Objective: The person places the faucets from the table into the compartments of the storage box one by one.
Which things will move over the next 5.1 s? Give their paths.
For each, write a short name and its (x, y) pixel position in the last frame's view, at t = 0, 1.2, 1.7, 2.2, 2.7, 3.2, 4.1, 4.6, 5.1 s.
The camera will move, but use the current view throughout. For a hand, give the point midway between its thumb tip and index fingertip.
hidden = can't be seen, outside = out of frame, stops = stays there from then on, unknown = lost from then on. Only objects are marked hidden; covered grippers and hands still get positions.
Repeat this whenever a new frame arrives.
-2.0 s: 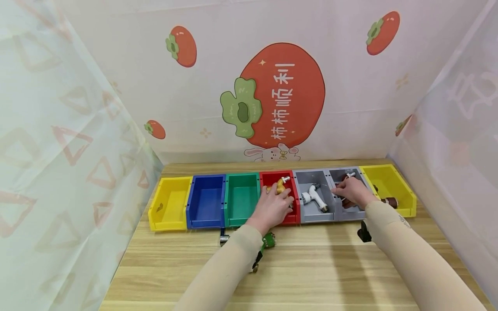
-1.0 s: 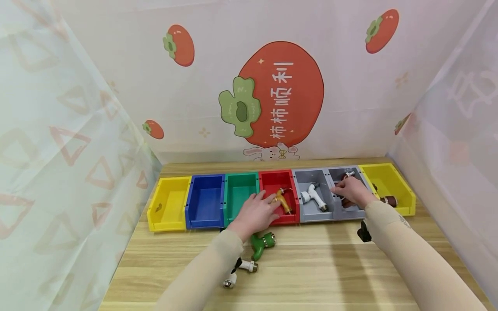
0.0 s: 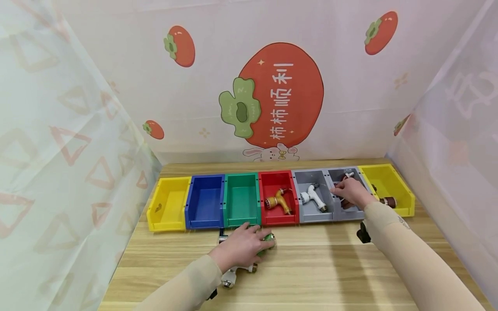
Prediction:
green faucet: (263, 244) (279, 247) (279, 244) (280, 236) (262, 209) (246, 196) (245, 193) (241, 206) (241, 206)
left hand: (266, 254) (284, 257) (283, 255) (284, 252) (268, 221) (251, 206) (249, 203) (246, 210) (242, 230)

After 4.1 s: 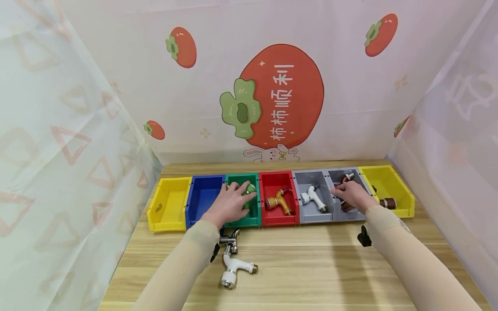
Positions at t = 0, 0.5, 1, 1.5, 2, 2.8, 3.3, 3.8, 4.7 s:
green faucet: (245, 194) (242, 207) stops
white faucet with brass tip: (234, 267) (234, 267) (234, 267) (234, 267) (234, 267) (235, 269) (234, 268) (234, 268) (224, 234)
left hand: (249, 203) (246, 210) (242, 231) (240, 261) (235, 269) (235, 277) (233, 280) (234, 276) (229, 246)

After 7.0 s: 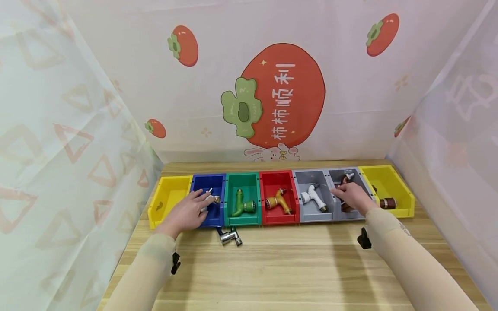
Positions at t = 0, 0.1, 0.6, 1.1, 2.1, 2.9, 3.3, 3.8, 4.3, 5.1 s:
chrome faucet: (230, 237) (230, 237) (230, 237) (230, 237) (228, 237) (225, 238) (227, 244) (201, 223) (178, 200) (178, 204)
left hand: (207, 206) (208, 208) (211, 211) (224, 236) (227, 251) (229, 256) (227, 255) (207, 226) (185, 202) (174, 189)

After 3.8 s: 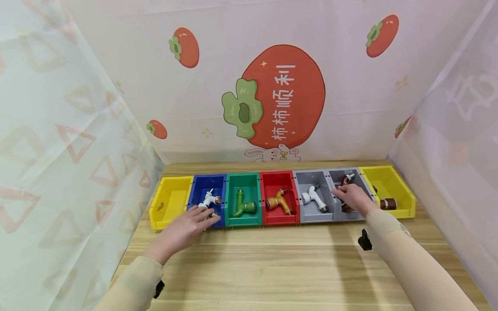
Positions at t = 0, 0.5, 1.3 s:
chrome faucet: (202, 224) (179, 200) (179, 204)
left hand: (208, 226) (186, 203) (175, 190)

